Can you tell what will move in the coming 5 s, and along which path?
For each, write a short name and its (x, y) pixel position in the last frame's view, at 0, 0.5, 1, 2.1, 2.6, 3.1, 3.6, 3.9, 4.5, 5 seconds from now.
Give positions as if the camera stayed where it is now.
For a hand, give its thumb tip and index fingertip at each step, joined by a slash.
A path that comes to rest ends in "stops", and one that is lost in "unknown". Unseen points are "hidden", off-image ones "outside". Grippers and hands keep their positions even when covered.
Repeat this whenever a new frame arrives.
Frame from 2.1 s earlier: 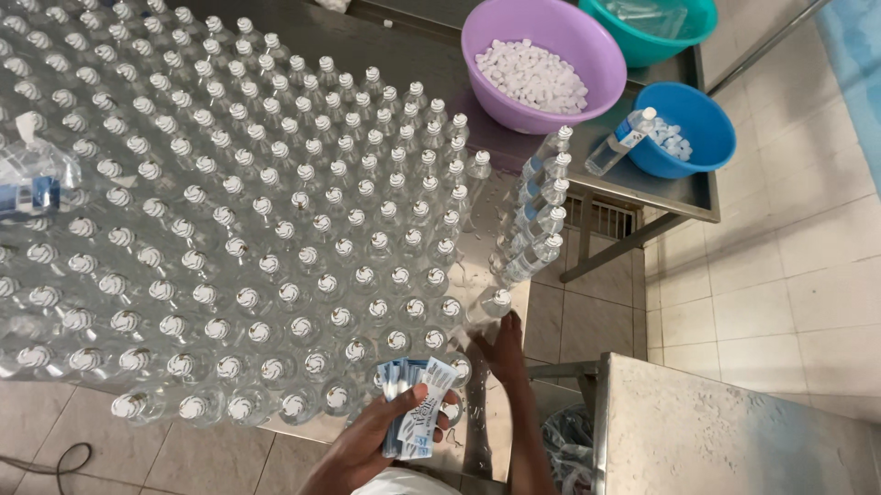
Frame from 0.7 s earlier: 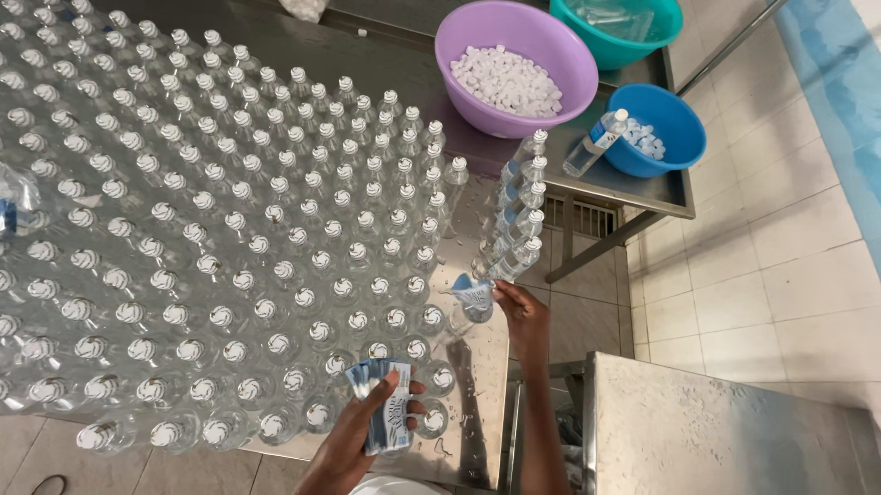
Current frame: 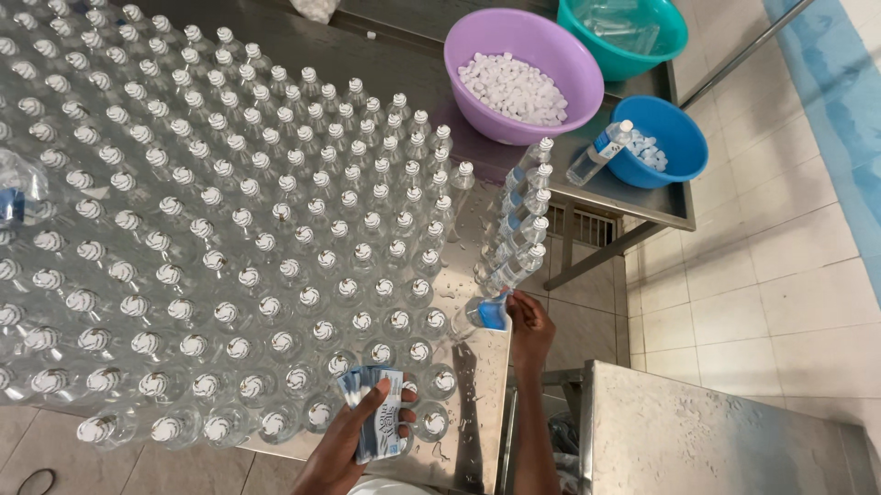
stack of blue and white labels: (376, 411) (370, 411) (368, 413) (365, 415) (368, 418) (355, 421) (347, 410) (338, 411) (386, 398) (387, 410)
clear water bottle with white cap: (478, 315) (477, 318) (476, 313) (469, 318) (496, 313) (514, 297) stops
clear water bottle with white cap: (431, 325) (431, 325) (431, 325) (431, 325) (431, 325) (431, 325) (434, 323) (454, 309) stops
blue and white label sleeve: (489, 312) (483, 313) (479, 311) (465, 322) (492, 315) (506, 301) stops
left hand: (383, 385)/(403, 385) (374, 384)/(392, 382) (376, 387)/(398, 387) (374, 392)/(398, 391) (373, 393)/(396, 392) (358, 392)/(384, 386) (350, 380)/(367, 381) (336, 385)/(372, 378) (393, 381)/(422, 377) (406, 395)/(428, 392)
right hand: (510, 303)/(514, 292) (502, 328)/(507, 315) (468, 330)/(498, 283) (451, 334)/(473, 307) (479, 318)/(518, 302) (496, 310)/(545, 300) (431, 343)/(443, 304) (449, 321)/(478, 296) (450, 369)/(456, 358) (428, 379)/(435, 369)

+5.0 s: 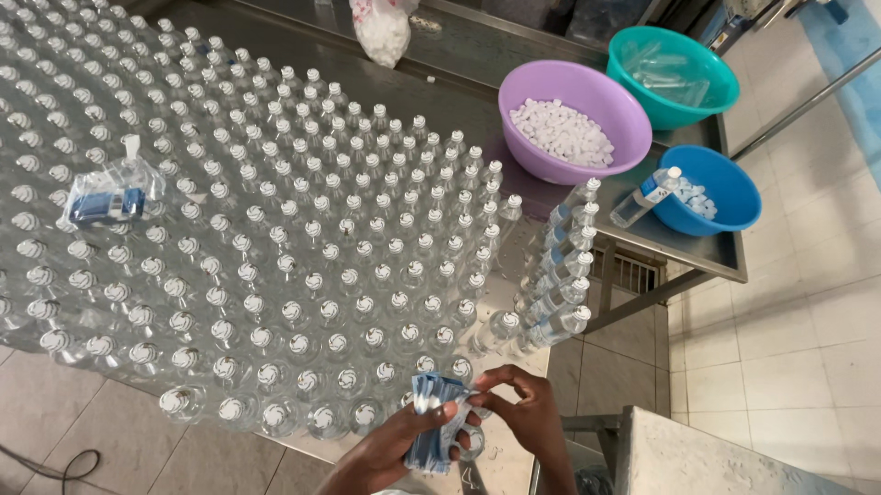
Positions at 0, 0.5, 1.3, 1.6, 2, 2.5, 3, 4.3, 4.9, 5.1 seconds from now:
stack of blue and white labels: (434, 419) (429, 419) (414, 413) (406, 418) (404, 420) (404, 413) (401, 415) (404, 419) (415, 420) (408, 423)
clear water bottle with white cap: (497, 329) (497, 329) (497, 329) (497, 329) (497, 331) (502, 326) (497, 329) (505, 339) (559, 355) (559, 355)
blue and white label sleeve: (458, 414) (459, 415) (506, 324) (510, 318) (505, 324) (511, 322) (497, 333) (502, 344) (545, 358) (545, 358)
left hand: (454, 406)/(473, 408) (445, 396)/(470, 400) (419, 387)/(440, 384) (411, 392)/(429, 389) (408, 392)/(424, 390) (403, 388)/(425, 386) (404, 389)/(422, 386) (407, 395)/(428, 393) (419, 394)/(442, 394) (412, 397)/(436, 403)
right hand: (473, 396)/(481, 387) (485, 391)/(476, 383) (530, 317)/(528, 308) (534, 314)/(532, 306) (532, 334)/(529, 323) (507, 343)/(539, 315) (487, 342)/(521, 309) (490, 345)/(527, 327) (528, 378)/(577, 357) (506, 413)/(526, 375)

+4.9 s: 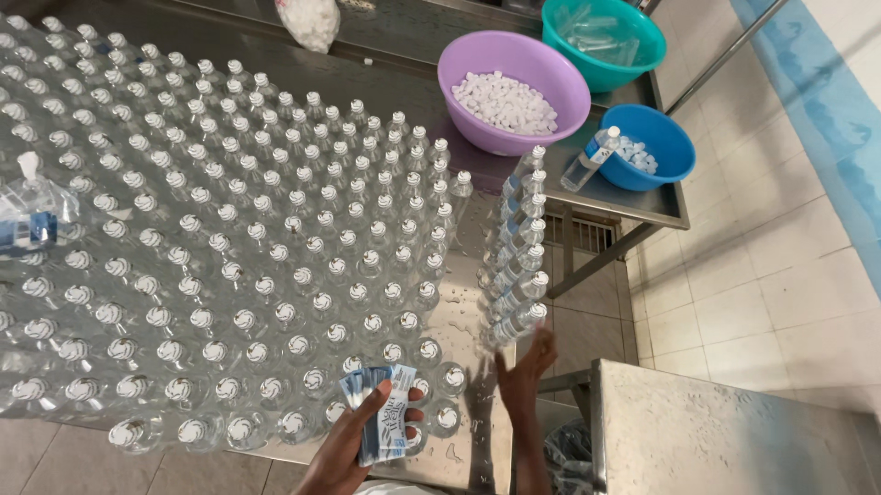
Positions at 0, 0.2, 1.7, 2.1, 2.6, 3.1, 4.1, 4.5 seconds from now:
stack of blue and white labels: (383, 411) (377, 415) (410, 416) (411, 421) (398, 411) (380, 415) stops
clear water bottle with white cap: (449, 380) (449, 380) (449, 380) (449, 380) (449, 380) (449, 380) (461, 336) (463, 332)
blue and white label sleeve: hidden hidden (427, 421) (422, 421) (457, 377) (482, 306) (466, 328) (469, 326)
left hand: (383, 385)/(408, 381) (377, 389)/(403, 391) (421, 393)/(437, 396) (420, 400)/(442, 394) (405, 388)/(425, 384) (384, 390)/(410, 392) (378, 392)/(397, 390) (379, 388)/(403, 391)
right hand: (494, 353)/(538, 326) (476, 390)/(492, 350) (443, 405)/(445, 359) (446, 391)/(446, 373) (484, 358)/(482, 347) (501, 320)/(505, 307) (490, 342)/(493, 326) (462, 346)/(492, 315)

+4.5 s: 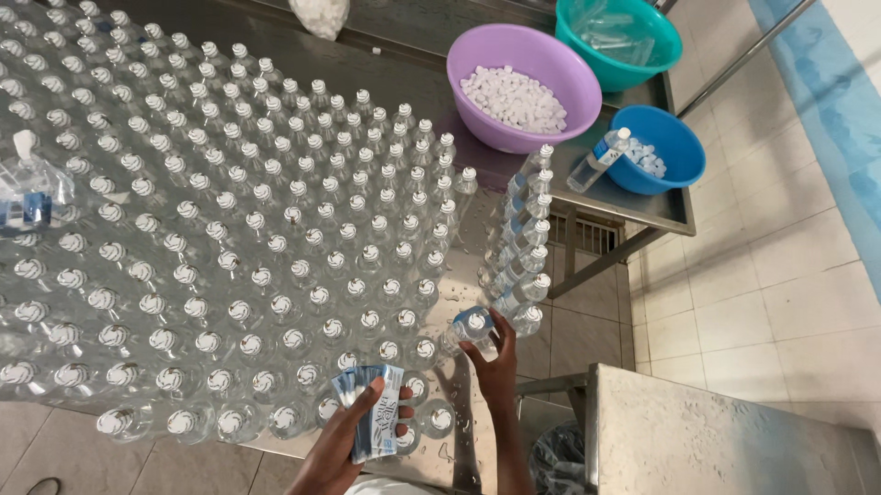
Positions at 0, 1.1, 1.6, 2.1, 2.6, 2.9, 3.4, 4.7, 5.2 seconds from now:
stack of blue and white labels: (373, 410) (367, 411) (371, 411) (377, 412) (379, 408) (391, 410) (404, 414) (383, 409) (379, 408)
clear water bottle with white cap: (465, 330) (460, 334) (462, 334) (509, 356) (520, 354) stops
clear water bottle with white cap: (436, 418) (436, 418) (436, 418) (436, 418) (436, 417) (459, 381) (463, 352) stops
blue and white label sleeve: (472, 325) (457, 338) (461, 339) (502, 357) stops
blue and white label sleeve: hidden hidden hidden hidden hidden hidden (420, 419) (478, 331) (475, 337)
left hand: (378, 384)/(402, 387) (369, 385)/(392, 382) (374, 384)/(399, 383) (384, 386)/(406, 391) (388, 383)/(416, 395) (403, 385)/(419, 385) (417, 397)/(436, 394) (392, 380)/(417, 384) (388, 379)/(411, 381)
right hand: (463, 342)/(494, 312) (442, 350)/(458, 332) (450, 344)/(485, 323) (499, 363)/(532, 349) (417, 445)/(439, 397) (440, 385)/(466, 362) (431, 419)/(440, 378) (492, 341)/(496, 333) (495, 339)/(497, 331)

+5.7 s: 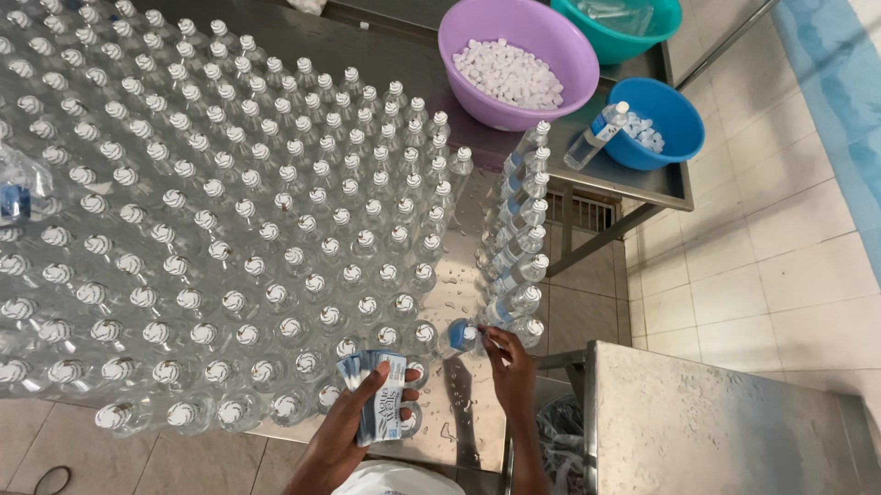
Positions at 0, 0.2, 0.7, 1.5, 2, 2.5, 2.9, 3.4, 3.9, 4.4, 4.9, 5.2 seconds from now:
stack of blue and white labels: (377, 395) (376, 395) (378, 401) (378, 407) (383, 410) (398, 421) (404, 425) (344, 425) (362, 446) (360, 463) (385, 449) (390, 442)
clear water bottle with white cap: (522, 333) (522, 333) (522, 333) (522, 333) (522, 333) (522, 333) (511, 372) (500, 377) hidden hidden hidden hidden
clear water bottle with white cap: (407, 418) (407, 418) (407, 418) (407, 418) (407, 418) (405, 419) (402, 420) (400, 421) (448, 397) stops
blue and white label sleeve: (463, 334) (463, 335) (463, 343) (450, 344) (450, 343) (456, 352) (495, 369) stops
blue and white label sleeve: hidden hidden hidden hidden hidden hidden hidden hidden hidden (372, 482) (407, 461) (443, 435)
left hand: (384, 366)/(409, 370) (384, 367)/(411, 371) (384, 372)/(411, 377) (383, 380)/(410, 381) (386, 384)/(408, 378) (403, 395)/(424, 386) (410, 398)/(435, 396) (348, 400)/(381, 400) (374, 422)/(404, 429) (380, 457)/(403, 451) (405, 432)/(429, 437) (403, 422)/(415, 419)
right hand: (486, 343)/(487, 330) (474, 356)/(483, 331) (450, 354)/(481, 314) (437, 358)/(464, 324) (438, 359)/(462, 326) (446, 353)/(478, 325) (487, 377)/(525, 353) (372, 444)/(417, 399) (423, 409)/(484, 390) (386, 464)/(402, 441) (438, 428)/(439, 418) (469, 411)/(465, 400)

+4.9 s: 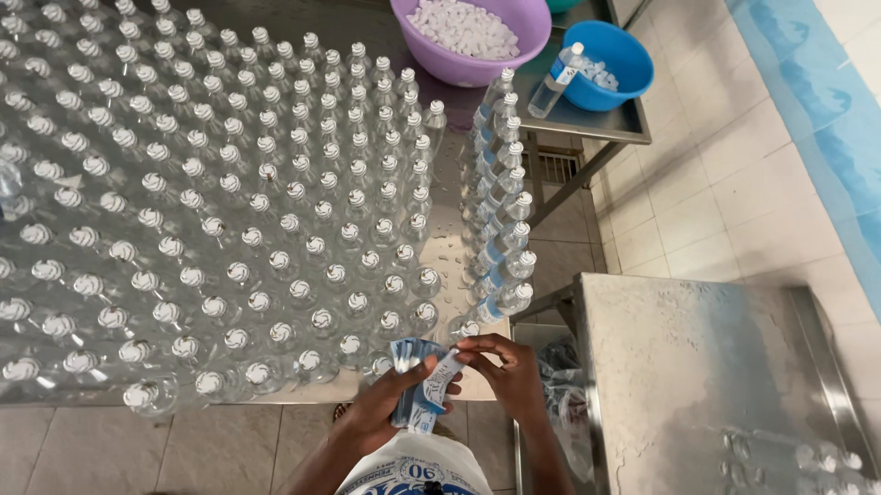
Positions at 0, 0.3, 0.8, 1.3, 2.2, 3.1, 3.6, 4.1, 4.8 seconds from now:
stack of blue and white labels: (414, 381) (417, 375) (402, 380) (439, 377) (431, 370) (404, 396) (399, 429) (361, 442) (317, 459)
clear water bottle with white cap: (461, 331) (461, 331) (461, 331) (461, 331) (464, 337) (454, 337) (451, 339) (451, 337) (504, 339)
blue and white label sleeve: (436, 388) (465, 361) (473, 329) (460, 329) (462, 335) (453, 341) (446, 343) (445, 340) (500, 336)
left hand: (431, 361)/(451, 366) (427, 354)/(435, 353) (404, 359)/(416, 348) (440, 351)/(456, 352) (432, 347)/(446, 337) (401, 382)/(412, 355) (398, 409)/(410, 381) (362, 425)/(384, 394) (320, 441)/(351, 415)
right hand: (460, 355)/(459, 346) (484, 337)/(479, 327) (483, 309)/(485, 303) (479, 312)/(477, 304) (483, 335)/(478, 326) (451, 357)/(457, 310) (444, 358)/(451, 327) (437, 361)/(445, 336) (495, 333)/(541, 314)

